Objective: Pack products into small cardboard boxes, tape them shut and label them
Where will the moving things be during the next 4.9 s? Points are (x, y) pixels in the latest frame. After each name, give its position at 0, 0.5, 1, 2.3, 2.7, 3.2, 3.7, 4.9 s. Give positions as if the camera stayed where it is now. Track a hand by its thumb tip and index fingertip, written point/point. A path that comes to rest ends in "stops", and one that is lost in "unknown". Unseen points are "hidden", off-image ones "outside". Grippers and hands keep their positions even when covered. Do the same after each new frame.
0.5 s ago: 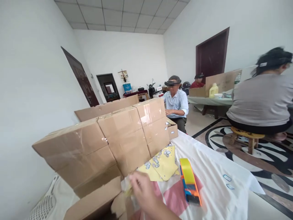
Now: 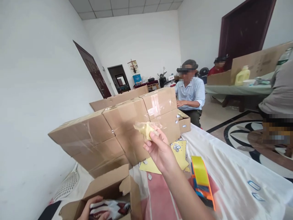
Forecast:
small cardboard box: hidden (89, 206) outside outside outside outside outside (105, 210)
crumpled piece of yellowish tape: (146, 130) (142, 136) (100, 174) hidden hidden hidden hidden hidden
right hand: (151, 133)/(154, 131) (145, 136)/(146, 136) (119, 174)/(117, 161) (119, 213)/(109, 191) (131, 213)/(112, 189) (133, 197)/(116, 201) (128, 206)/(124, 201) (136, 179)/(135, 166)

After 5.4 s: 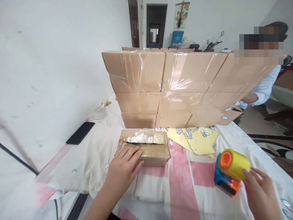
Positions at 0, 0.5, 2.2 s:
small cardboard box: (144, 147) (144, 148) (158, 185)
blue and orange tape dispenser with yellow roll: (234, 173) (230, 171) (241, 212)
left hand: (141, 161)/(143, 151) (150, 159)/(145, 154) (210, 206)/(212, 192)

